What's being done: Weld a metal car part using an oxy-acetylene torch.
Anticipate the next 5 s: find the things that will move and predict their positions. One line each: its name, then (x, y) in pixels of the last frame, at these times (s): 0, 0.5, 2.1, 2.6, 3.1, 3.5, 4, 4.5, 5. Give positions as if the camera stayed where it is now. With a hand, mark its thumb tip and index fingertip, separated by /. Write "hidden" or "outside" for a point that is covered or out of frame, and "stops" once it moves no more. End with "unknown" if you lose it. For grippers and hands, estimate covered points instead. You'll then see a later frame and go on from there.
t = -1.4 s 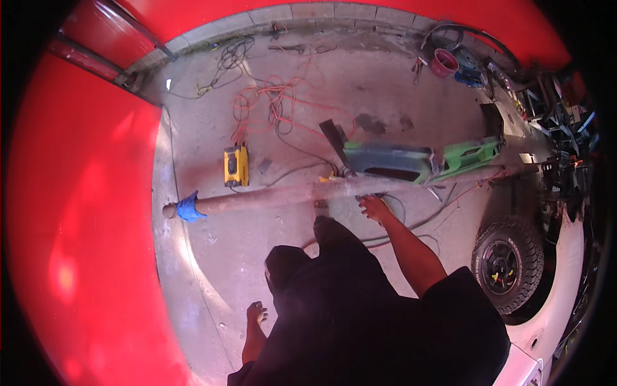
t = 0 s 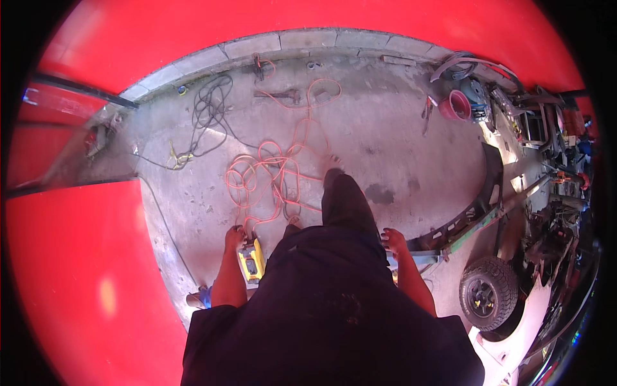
left hand: (241, 226)/(243, 226) (266, 146)/(263, 146) (252, 172)/(252, 175) (204, 103)/(204, 104) (254, 67)/(254, 69) (286, 86)/(282, 89) (394, 91)/(387, 88) (450, 122)/(445, 118) (454, 91)/(447, 90)
right hand: (386, 231)/(382, 229) (425, 129)/(420, 130) (399, 116)/(396, 121) (381, 124)/(378, 128) (362, 171)/(359, 173) (360, 189)/(359, 186) (435, 227)/(431, 224) (372, 229)/(365, 228) (478, 213)/(477, 213)

